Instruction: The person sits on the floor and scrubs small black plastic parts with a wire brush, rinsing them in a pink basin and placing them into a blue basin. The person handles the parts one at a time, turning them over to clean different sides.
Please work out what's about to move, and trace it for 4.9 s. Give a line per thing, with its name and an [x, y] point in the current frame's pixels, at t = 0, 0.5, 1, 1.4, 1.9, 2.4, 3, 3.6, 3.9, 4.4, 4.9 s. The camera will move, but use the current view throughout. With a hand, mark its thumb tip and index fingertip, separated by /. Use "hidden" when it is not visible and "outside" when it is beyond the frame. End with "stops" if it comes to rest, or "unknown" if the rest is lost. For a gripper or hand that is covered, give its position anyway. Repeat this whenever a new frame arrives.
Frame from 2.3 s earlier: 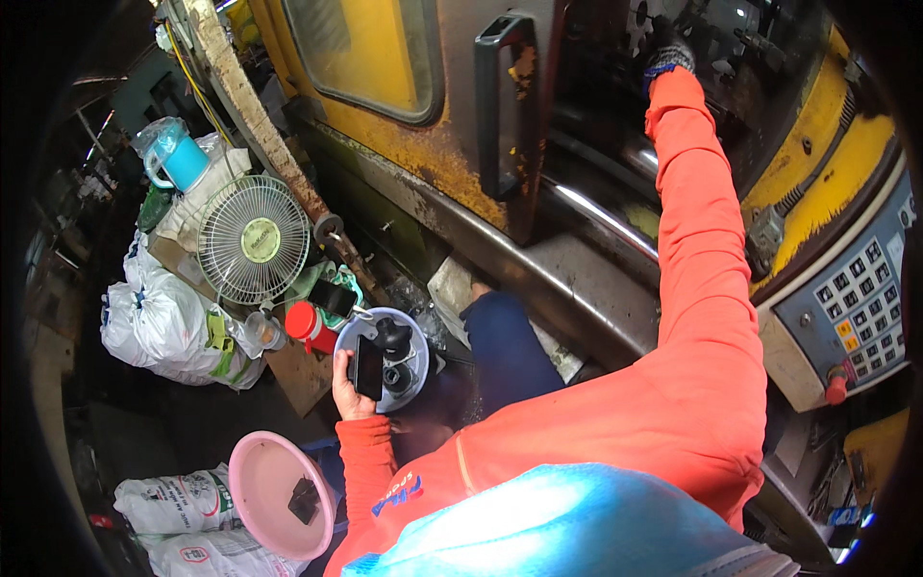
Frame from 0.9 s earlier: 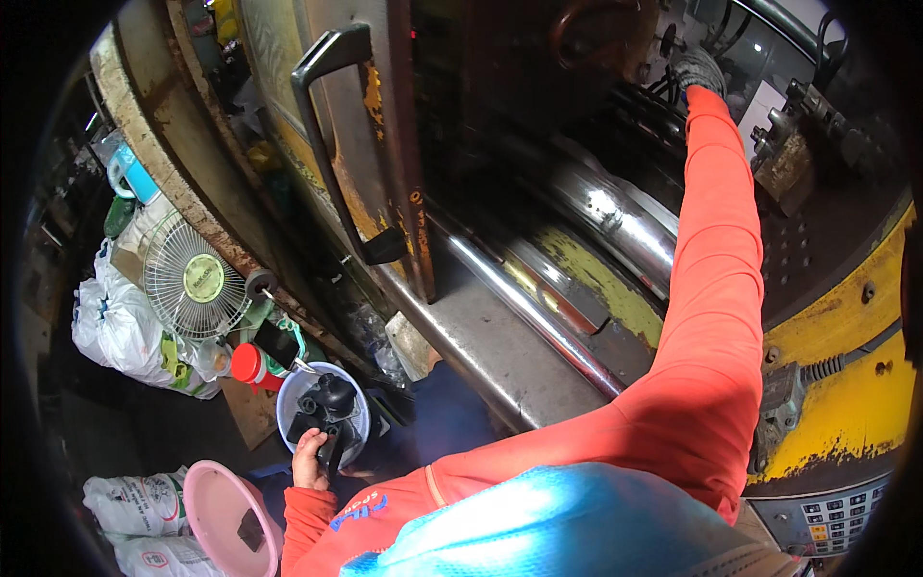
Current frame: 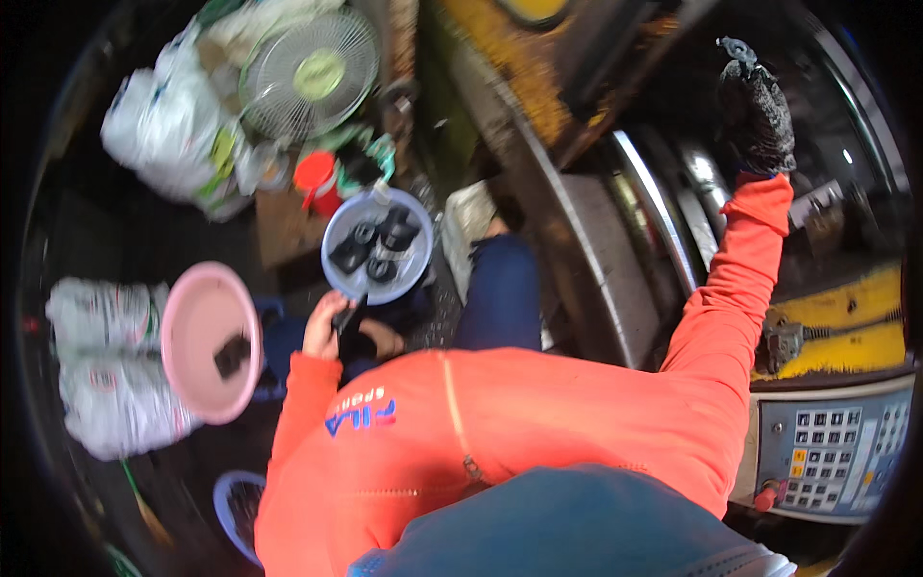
black plastic horn part: [350, 323] [353, 335] [352, 321] [344, 330] [351, 330] [349, 336] [343, 349] stops
green-handled trimming knife: hidden hidden hidden hidden hidden [694, 189] [746, 268] [738, 267] [743, 272] stops
yellow sliding machine door with window: [555, 50] [555, 50] [555, 50] [545, 62] [602, 83] [677, 133] [694, 152] [709, 135] [707, 148] stops
left hand: [341, 300]/[341, 295] [334, 323]/[342, 313] [339, 314]/[346, 304] [329, 313]/[342, 306] [336, 314]/[345, 311] [340, 326]/[337, 314] [329, 335]/[329, 324] [327, 330]/[337, 328] stops
right hand: [752, 68]/[730, 62] [397, 184]/[406, 164] [612, 72]/[611, 64] [569, 58]/[582, 60] [560, 149]/[571, 131] [732, 167]/[722, 141] [775, 283]/[767, 250] [773, 286]/[761, 249] [781, 299]/[772, 268] stops

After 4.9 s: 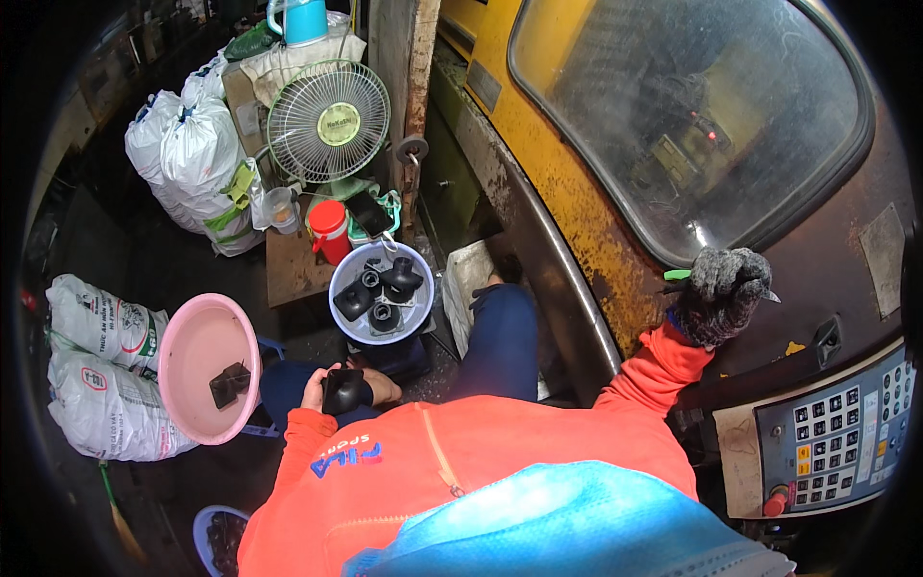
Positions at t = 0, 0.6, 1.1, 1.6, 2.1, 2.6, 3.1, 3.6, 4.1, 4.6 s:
black plastic horn part: [345, 391] [344, 390] [323, 339] [339, 305] [361, 320] [349, 344] [346, 342] [334, 331] [334, 326] [333, 336]
green-handled trimming knife: [718, 281] [716, 281] [692, 275] [563, 289] [462, 300] [396, 307] [383, 328] [372, 329] hidden hidden
left hand: [326, 372]/[338, 364] [325, 371]/[338, 364] [313, 334]/[315, 320] [319, 299]/[330, 281] [378, 344]/[331, 296] [317, 325]/[349, 306] [324, 328]/[343, 301] [322, 335]/[327, 288] [345, 351]/[324, 302] [361, 357]/[290, 308]
right hand: [755, 296]/[744, 268] [755, 296]/[744, 267] [742, 266]/[725, 259] [466, 293]/[452, 296] [391, 311]/[384, 300] [410, 325]/[395, 300] [397, 338]/[378, 324] [388, 349]/[367, 330] [385, 367]/[367, 344] [377, 324]/[362, 323]

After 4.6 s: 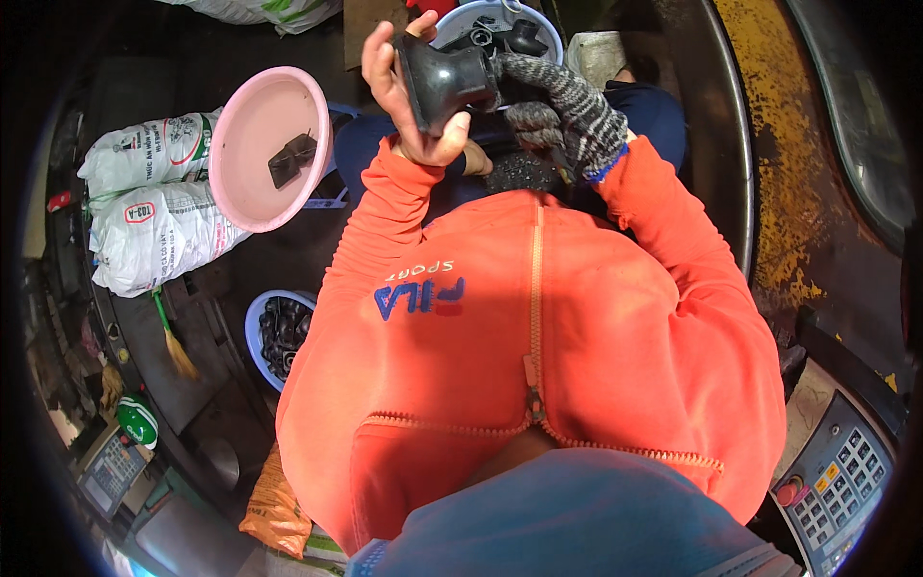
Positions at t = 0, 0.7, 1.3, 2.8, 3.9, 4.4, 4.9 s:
black plastic horn part: [443, 82] [459, 104] [441, 86] [363, 65] hidden hidden hidden
black plastic horn part: [492, 80] [492, 80] [492, 80] [492, 80] [492, 80] [487, 72] [490, 49]
green-handled trimming knife: hidden [506, 65] [502, 80] [575, 105] [515, 18] [594, 6] hidden
left hand: [479, 116]/[377, 42] [432, 81]/[460, 58] [422, 90]/[426, 34] [373, 86]/[332, 35] [269, 275]/[274, 271] [485, 72]/[476, 53] [491, 64]/[477, 32]
right hand: [509, 77]/[483, 73] [521, 81]/[499, 54] [524, 104]/[493, 77] [552, 13]/[516, 12] [521, 34]/[510, 23] [598, 1]/[584, 3] [556, 44]/[554, 38]

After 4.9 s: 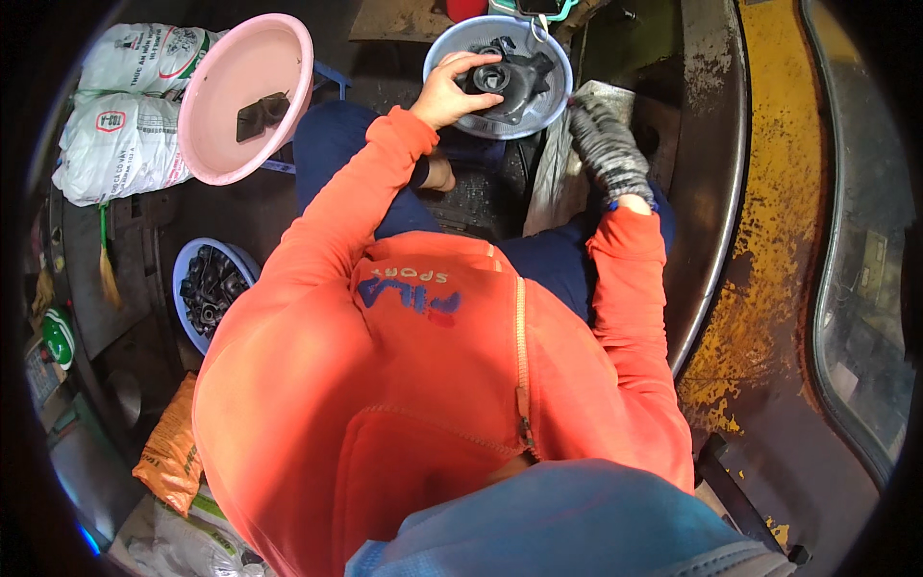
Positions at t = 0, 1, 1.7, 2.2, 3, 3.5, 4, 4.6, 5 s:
black plastic horn part: [500, 87] [549, 125] [562, 119] [541, 134] [529, 169] [543, 132] [526, 167] [544, 125] [521, 165]
left hand: [495, 101]/[497, 62] [554, 145]/[559, 106] [529, 144]/[572, 74] [556, 153]/[557, 112] [503, 206]/[560, 175] [558, 152]/[558, 110] [524, 200]/[551, 169] [556, 153]/[555, 96] [514, 195]/[551, 160]
right hand: [570, 108]/[572, 98] [503, 138]/[509, 103] [506, 127]/[530, 76] [503, 151]/[512, 106] [519, 128]/[527, 91] [507, 130]/[512, 106] [497, 187]/[494, 132] [502, 122]/[510, 100] [485, 191]/[483, 128]

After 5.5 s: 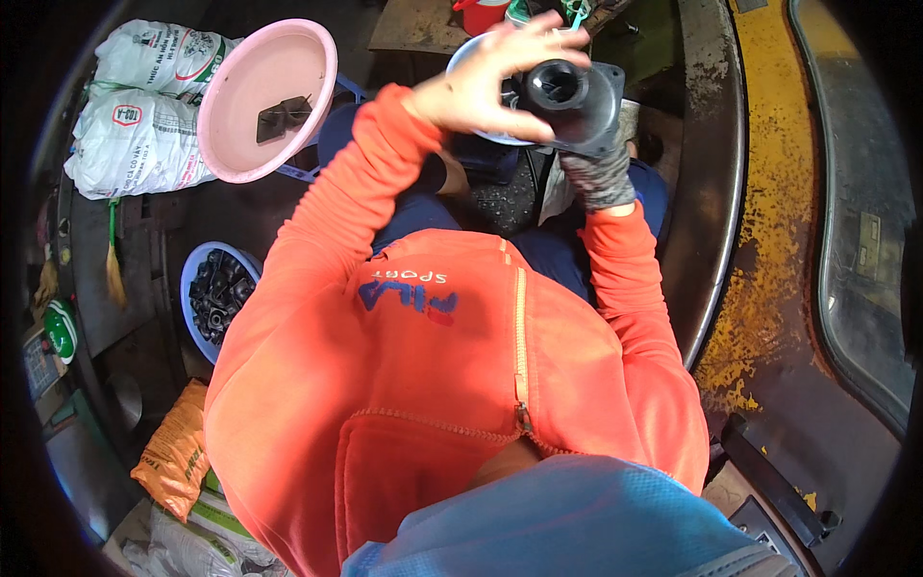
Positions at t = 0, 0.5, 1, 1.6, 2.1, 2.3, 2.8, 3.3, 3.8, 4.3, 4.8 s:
black plastic horn part: [568, 101] [555, 140] [471, 47] [528, 86] [479, 100] [480, 102] [487, 76] [518, 75] [520, 108] [475, 92] [479, 78]
left hand: [553, 133]/[590, 62] [559, 164]/[586, 128] [458, 30]/[518, 17] [478, 49]/[516, 33] [468, 71]/[515, 81] [469, 78]/[514, 80] [478, 72]/[501, 24] [514, 100]/[519, 15] [489, 153]/[504, 38] [461, 73]/[497, 51] [461, 84]/[502, 30]
right hand: [531, 117]/[542, 74] [525, 161]/[519, 111] [567, 88]/[527, 84] [568, 90]/[560, 79] [543, 123]/[539, 96] [538, 123]/[529, 97] [526, 133]/[518, 94] [564, 124]/[534, 117] [539, 124]/[535, 91] [542, 120]/[535, 87] [531, 128]/[521, 93]

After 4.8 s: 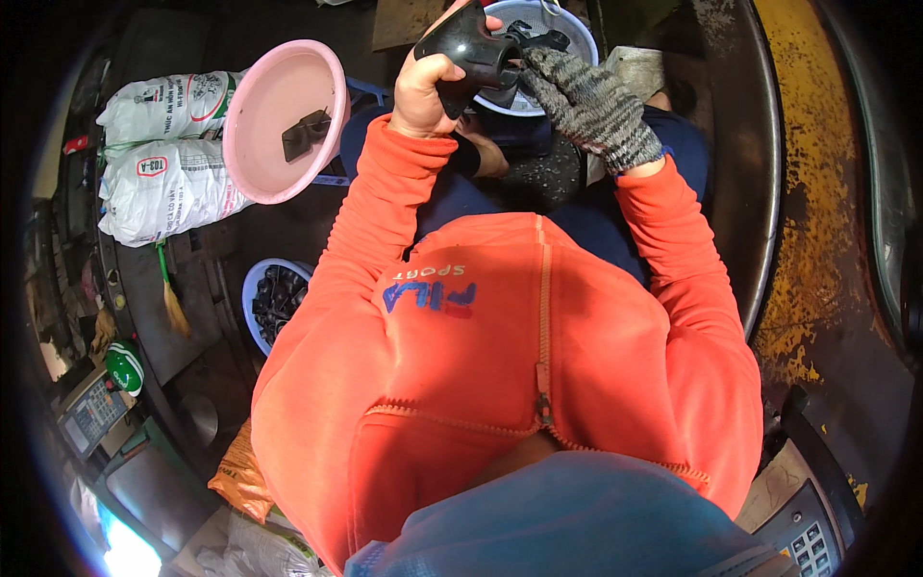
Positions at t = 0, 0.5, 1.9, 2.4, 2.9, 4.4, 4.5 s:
black plastic horn part: [467, 58] [471, 37] [342, 218] hidden hidden hidden hidden
black plastic horn part: hidden hidden [483, 89] [483, 89] [492, 83] [567, 49] [559, 50]
green-handled trimming knife: [521, 63] [519, 61] hidden hidden [594, 17] hidden hidden
left hand: [448, 70]/[478, 4] [471, 61]/outside [330, 226]/[332, 222] [284, 297]/[294, 303] [484, 56]/[480, 57] [574, 62]/[529, 15] [584, 55]/[549, 12]
right hand: [539, 97]/[517, 63] [529, 127]/[513, 71] [530, 79]/[529, 57] [547, 88]/[517, 59] [585, 26]/[589, 23] [544, 44]/[544, 27] [539, 45]/[539, 30]

